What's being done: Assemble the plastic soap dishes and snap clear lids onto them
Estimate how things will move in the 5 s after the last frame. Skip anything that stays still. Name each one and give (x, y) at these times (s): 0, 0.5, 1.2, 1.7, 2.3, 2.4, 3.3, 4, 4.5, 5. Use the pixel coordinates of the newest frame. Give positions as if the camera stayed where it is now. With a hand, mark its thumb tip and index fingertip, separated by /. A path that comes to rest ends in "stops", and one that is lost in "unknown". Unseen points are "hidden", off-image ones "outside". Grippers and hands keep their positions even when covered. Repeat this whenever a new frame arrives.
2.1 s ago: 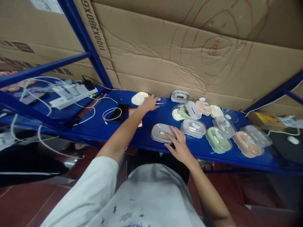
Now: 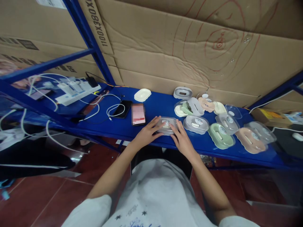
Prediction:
gray soap dish: (167, 127) (158, 96) stops
clear plastic lid: (167, 124) (157, 94) stops
cream soap dish tray: (143, 95) (142, 94) (152, 98) (156, 107) (154, 108) (154, 108) (154, 108) (154, 108) (154, 108) (158, 114)
cream soap dish tray: (179, 111) (179, 111) (178, 111) (170, 114) (178, 118) (177, 118) hidden hidden hidden hidden
green soap dish: (186, 109) (186, 109) (186, 109) (186, 109) (180, 110) (177, 111) (166, 123) (163, 123) (162, 123) (173, 105)
clear plastic lid: hidden hidden hidden (176, 101) (176, 101) (176, 101) (172, 101) (164, 120) (163, 120) (173, 102)
gray soap dish: (196, 107) (196, 107) (196, 107) (196, 107) (196, 107) (196, 107) (196, 107) (196, 107) (196, 107) (189, 103)
left hand: (162, 134)/(166, 123) (153, 104)/(151, 95) (149, 107)/(149, 105) (154, 114)/(157, 111) (175, 118)/(179, 113) (172, 119)/(175, 114) (163, 129)/(162, 127) (164, 130)/(159, 111) (164, 129)/(162, 114) (160, 124)/(160, 117)
right hand: (173, 135)/(170, 123) (173, 134)/(172, 123) (178, 118)/(175, 113) (181, 120)/(177, 117) (191, 129)/(188, 123) (192, 127)/(188, 122) (173, 110)/(174, 101) (171, 127)/(167, 120) (172, 130)/(164, 122) (180, 107)/(182, 101)

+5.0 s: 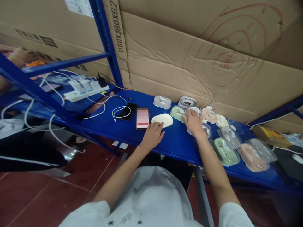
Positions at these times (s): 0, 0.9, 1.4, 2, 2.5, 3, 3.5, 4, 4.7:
cream soap dish tray: (162, 120) (171, 138) hidden hidden hidden hidden hidden hidden hidden
gray soap dish: (195, 113) (174, 130) (173, 132) (173, 132) (173, 132) (167, 130) (168, 131) (165, 120) (161, 115)
clear plastic lid: hidden hidden (211, 114) (210, 115) (204, 112) (167, 128) (169, 129) (165, 118) (161, 113)
gray soap dish with clear lid: (205, 131) (205, 131) (205, 131) (205, 131) (205, 131) (205, 131) (205, 131) (197, 130) (189, 131)
left hand: (164, 131)/(165, 124) (167, 138)/(171, 129) (168, 138)/(171, 135) (168, 138)/(171, 135) (167, 138)/(171, 133) (167, 137)/(167, 122) (167, 137)/(170, 124) (163, 128)/(165, 116) (186, 139)/(188, 122)
right hand: (185, 117)/(187, 110) (181, 136)/(177, 133) (182, 136)/(179, 132) (206, 117)/(208, 110) (198, 116)/(203, 103) (165, 136)/(166, 122) (165, 136)/(168, 124) (199, 130)/(207, 122) (198, 137)/(192, 130)

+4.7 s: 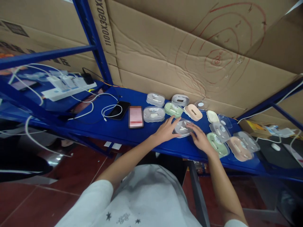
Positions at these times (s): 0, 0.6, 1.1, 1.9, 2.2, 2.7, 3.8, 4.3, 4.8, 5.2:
gray soap dish with clear lid: (183, 128) (179, 127) (174, 122) (174, 115) stops
peach soap dish: (193, 112) (193, 112) (191, 111) (182, 129) (183, 129) (169, 132) (168, 136) (168, 135) (169, 134) (169, 130)
cream soap dish tray: hidden hidden (186, 111) (177, 137) (173, 137) hidden hidden hidden hidden hidden
clear plastic lid: (201, 105) (201, 105) (201, 105) (201, 105) (201, 105) (201, 105) (170, 132) (168, 132) (169, 132) (169, 127)
left hand: (180, 136)/(181, 119) (175, 133)/(176, 123) (169, 126)/(170, 120) (172, 136)/(177, 125) (169, 144)/(169, 142) (165, 143)/(169, 137) (165, 142)/(166, 129) (164, 142)/(165, 135) (163, 141)/(166, 135) (163, 141)/(166, 133)
right hand: (191, 133)/(185, 127) (184, 135)/(180, 127) (188, 116)/(192, 112) (182, 137)/(181, 130) (184, 137)/(184, 131) (170, 146)/(164, 138) (176, 132)/(174, 131) (173, 145)/(174, 132) stops

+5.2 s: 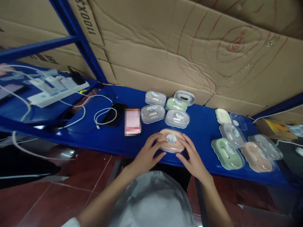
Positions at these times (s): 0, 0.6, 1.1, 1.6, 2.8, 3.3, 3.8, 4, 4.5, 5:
peach soap dish: (171, 141) (171, 136) (170, 137) (169, 141) (171, 134) (171, 133) (179, 127) (184, 129) (200, 127) (200, 127)
clear plastic lid: (171, 139) (172, 130) (171, 134) (171, 136) (171, 130) (170, 130) (178, 125) (184, 126) (192, 126) (201, 125)
gray soap dish: (185, 98) (185, 98) (185, 98) (185, 98) (185, 98) (183, 96) (197, 112) (199, 111) (184, 123) (174, 104)
left hand: (164, 151)/(168, 142) (159, 147)/(169, 136) (163, 143)/(169, 134) (154, 156)/(166, 141) (163, 141)/(170, 131) (164, 141)/(170, 132) (170, 133)/(176, 127) (176, 135)/(182, 127) (174, 128)/(176, 123) (169, 116)/(168, 110)
right hand: (178, 154)/(178, 138) (174, 151)/(176, 134) (175, 145)/(177, 129) (175, 157)/(176, 140) (192, 115)/(189, 110) (189, 99)/(191, 95) (199, 118)/(202, 117) (201, 118)/(203, 114) (196, 127)/(193, 116) (214, 108)/(218, 112)

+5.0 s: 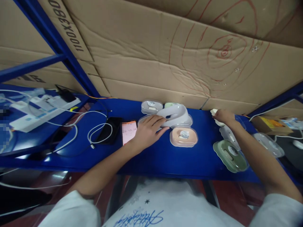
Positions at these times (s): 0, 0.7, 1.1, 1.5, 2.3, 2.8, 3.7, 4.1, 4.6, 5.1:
gray soap dish: (172, 115) (170, 113) (171, 126) (170, 138) stops
cream soap dish tray: (217, 117) (180, 131) (168, 144) hidden hidden hidden hidden hidden hidden hidden
clear plastic lid: (240, 122) (240, 122) (240, 122) (240, 122) (231, 117) (225, 111) (170, 133) (171, 134) stops
left hand: (168, 128)/(167, 122) (166, 126)/(164, 120) (167, 138)/(165, 132) (168, 150)/(167, 146) (165, 149)/(165, 144) (164, 147)/(166, 144) (168, 148)/(172, 131) (168, 149)/(169, 132) (169, 146)/(172, 132) (167, 145)/(173, 132)
right hand: (212, 113)/(216, 116) (182, 143)/(175, 138) (176, 151)/(171, 150) (177, 148)/(172, 139) (224, 112)/(226, 113) (222, 104)/(226, 106) (178, 140)/(179, 127) (177, 145)/(175, 133) (178, 146)/(172, 134) (176, 146)/(174, 130)

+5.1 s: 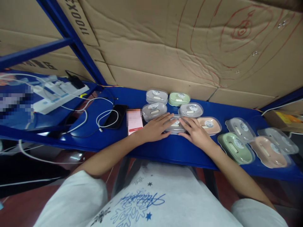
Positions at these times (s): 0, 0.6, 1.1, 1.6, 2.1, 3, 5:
gray soap dish with clear lid: (191, 110) (191, 110) (191, 110) (191, 110) (191, 110) (191, 110) (197, 104)

